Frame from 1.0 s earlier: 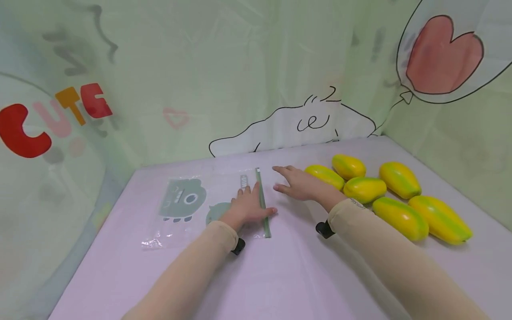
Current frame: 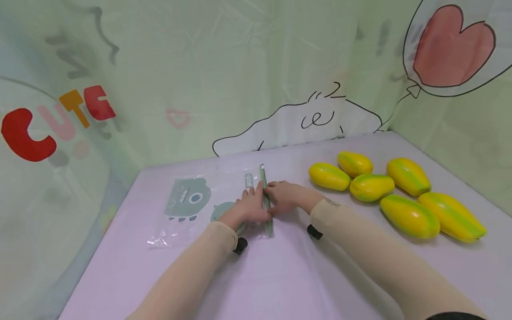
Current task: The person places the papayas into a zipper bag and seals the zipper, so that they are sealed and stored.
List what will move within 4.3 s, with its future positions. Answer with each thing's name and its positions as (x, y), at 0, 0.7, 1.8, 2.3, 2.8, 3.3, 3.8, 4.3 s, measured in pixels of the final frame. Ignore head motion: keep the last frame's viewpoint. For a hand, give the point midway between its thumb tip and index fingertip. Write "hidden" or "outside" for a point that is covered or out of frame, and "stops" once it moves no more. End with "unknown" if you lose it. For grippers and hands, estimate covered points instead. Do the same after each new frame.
left hand: (277, 197) (268, 212) (271, 212) (272, 215) (265, 217) (262, 225) (262, 219) (263, 219)

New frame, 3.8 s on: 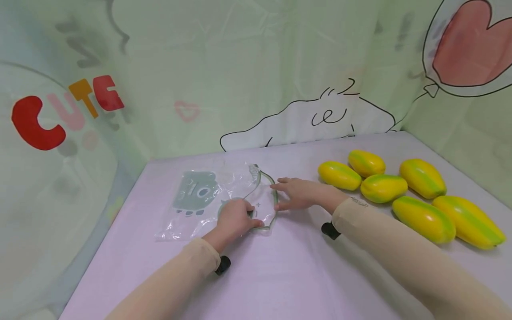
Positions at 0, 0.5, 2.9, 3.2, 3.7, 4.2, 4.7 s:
yellow-green papaya: (470, 221) (470, 221) hidden (439, 166) (344, 170) (293, 185) (276, 187)
right hand: (285, 197) (324, 181) unknown

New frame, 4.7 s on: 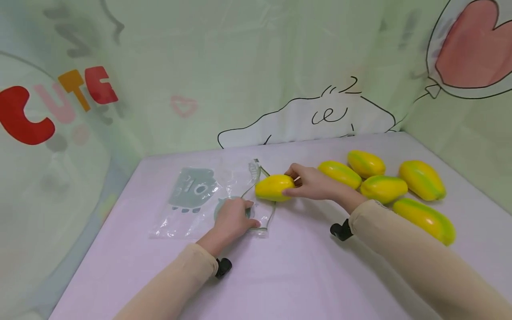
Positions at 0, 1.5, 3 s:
yellow-green papaya: (275, 188) (258, 183) (236, 176)
right hand: (295, 185) (279, 181) (276, 185)

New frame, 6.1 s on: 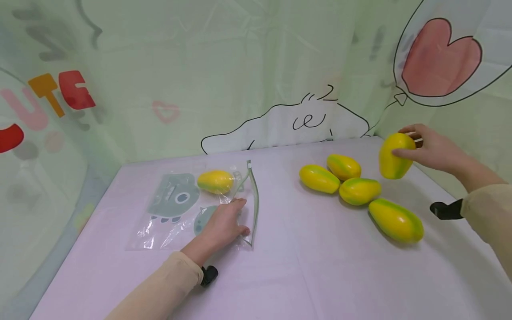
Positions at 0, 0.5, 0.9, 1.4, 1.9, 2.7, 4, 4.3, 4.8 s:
yellow-green papaya: (397, 156) (348, 154) (303, 170) (264, 183) (256, 184) (245, 185) (227, 181) stops
right hand: (406, 142) (362, 141) (320, 160) (286, 178) (278, 182) (266, 185) (306, 173) (350, 165) (396, 180)

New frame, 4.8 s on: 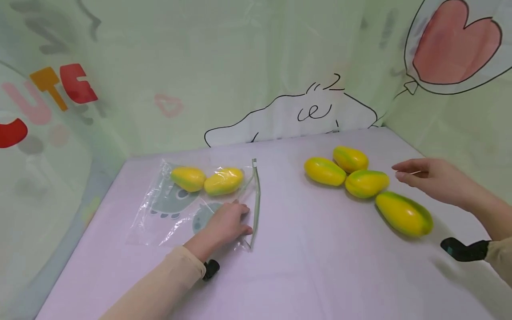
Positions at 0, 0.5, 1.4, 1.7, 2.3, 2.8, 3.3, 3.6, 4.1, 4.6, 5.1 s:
clear zipper bag with green print: (196, 202) (195, 200) (196, 198) (196, 199) (196, 201) (198, 201) (204, 189) (207, 188) (202, 189) stops
yellow-green papaya: (404, 214) (394, 207) (326, 197) (301, 193) (271, 191) (263, 187) (256, 180) (258, 182) (253, 185) (251, 187) (238, 190)
left hand: (263, 225) (263, 220) (263, 215) (263, 216) (263, 214) (265, 214) (264, 203) (263, 202) (250, 221) (249, 229) (248, 216)
right hand: (405, 174) (411, 210) (350, 202) (323, 195) (290, 192) (278, 185) (272, 179) (273, 181) (272, 184) (269, 186) (261, 189)

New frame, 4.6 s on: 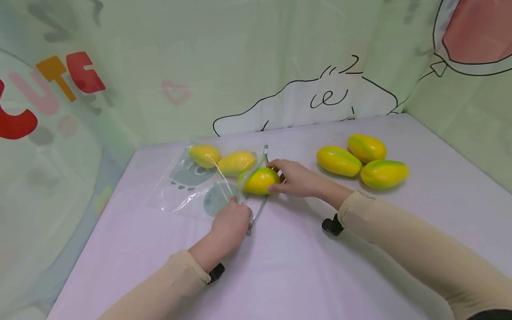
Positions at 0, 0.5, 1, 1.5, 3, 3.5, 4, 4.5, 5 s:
yellow-green papaya: (259, 180) (245, 183) (226, 180) (218, 183) stops
yellow-green papaya: (384, 174) (384, 174) (384, 174) (384, 174) (386, 177) (381, 184) (389, 170) (341, 171) (280, 179)
left hand: (258, 222) (257, 209) (264, 205) (261, 187) (253, 188) stops
right hand: (279, 178) (271, 181) (257, 182) (288, 179) (394, 174) (384, 188) (397, 163) (365, 164) (306, 180)

